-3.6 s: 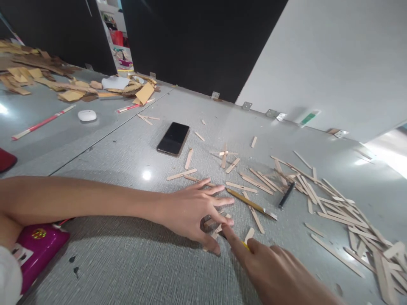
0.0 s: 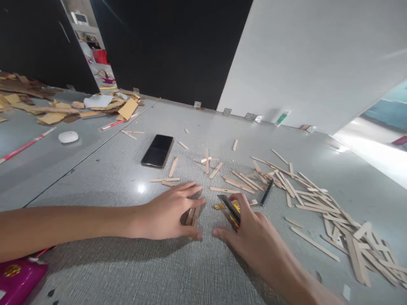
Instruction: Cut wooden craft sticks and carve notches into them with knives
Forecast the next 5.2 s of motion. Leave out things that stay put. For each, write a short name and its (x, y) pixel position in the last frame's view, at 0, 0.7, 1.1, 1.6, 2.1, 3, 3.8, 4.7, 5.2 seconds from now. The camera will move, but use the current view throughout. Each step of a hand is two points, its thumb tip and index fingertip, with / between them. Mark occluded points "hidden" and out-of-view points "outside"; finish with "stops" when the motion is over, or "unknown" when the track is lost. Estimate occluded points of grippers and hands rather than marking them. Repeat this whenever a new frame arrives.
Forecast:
large yellow and black utility knife: (231, 213) (221, 225) (223, 223) (298, 232) (337, 253) (286, 262) (266, 265) (264, 266) (267, 266)
wooden craft stick: (195, 219) (195, 218) (195, 219) (199, 239) (200, 239) (208, 248) (216, 251) stops
left hand: (205, 245)/(205, 201) (204, 244)/(206, 201) (204, 244)/(205, 201) (207, 245)/(214, 217) (202, 267)/(211, 224) outside/(221, 266) outside/(226, 266) outside/(229, 261) outside/(229, 261)
right hand: (217, 228)/(224, 207) (218, 238)/(212, 214) (222, 232)/(216, 211) (294, 204)/(281, 190) (286, 217)/(266, 221) (229, 238)/(235, 246) (224, 235)/(229, 255) (224, 237)/(229, 257) (223, 234)/(231, 258)

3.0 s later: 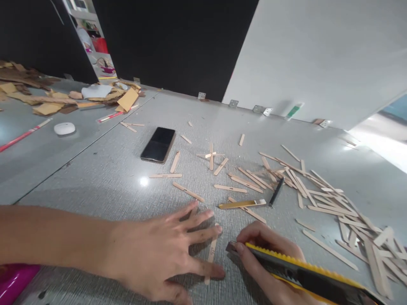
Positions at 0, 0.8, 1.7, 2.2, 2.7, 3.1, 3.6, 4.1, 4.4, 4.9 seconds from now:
large yellow and black utility knife: (302, 274) (280, 277) (277, 278) (281, 279) (277, 280) (281, 282) (288, 284) (286, 283) (287, 283) (282, 283)
wooden craft stick: (212, 252) (221, 255) stops
left hand: outside/(226, 273) outside/(231, 273) outside/(235, 267) outside/(235, 268) outside/(237, 260) (200, 298)/(233, 257) (200, 299)/(234, 261) (204, 303)/(235, 260) (203, 300)/(234, 261) (199, 300)/(230, 261)
right hand: (236, 243)/(241, 250) (230, 239)/(235, 262) (230, 241)/(235, 264) (230, 238)/(237, 265) (224, 240)/(238, 266) (225, 241)/(239, 266) (232, 239)/(243, 269) (229, 237)/(238, 265) (228, 238)/(239, 266) (225, 241)/(238, 264)

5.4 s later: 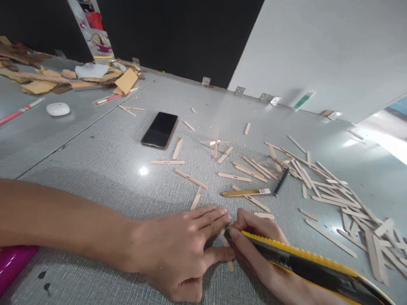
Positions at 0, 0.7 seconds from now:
large yellow and black utility knife: (305, 264) (293, 271)

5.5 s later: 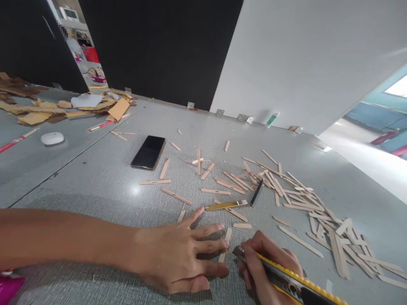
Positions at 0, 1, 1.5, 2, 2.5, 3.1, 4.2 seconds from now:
large yellow and black utility knife: hidden (274, 277) (270, 276) (271, 266) (264, 274) (271, 278) (255, 278)
wooden craft stick: (225, 246) (218, 252) stops
left hand: (209, 297)/(229, 274) (213, 295)/(234, 266) (213, 294)/(240, 274) (212, 288)/(223, 264) (212, 283)/(231, 258) (210, 289)/(233, 266) (209, 291)/(217, 261)

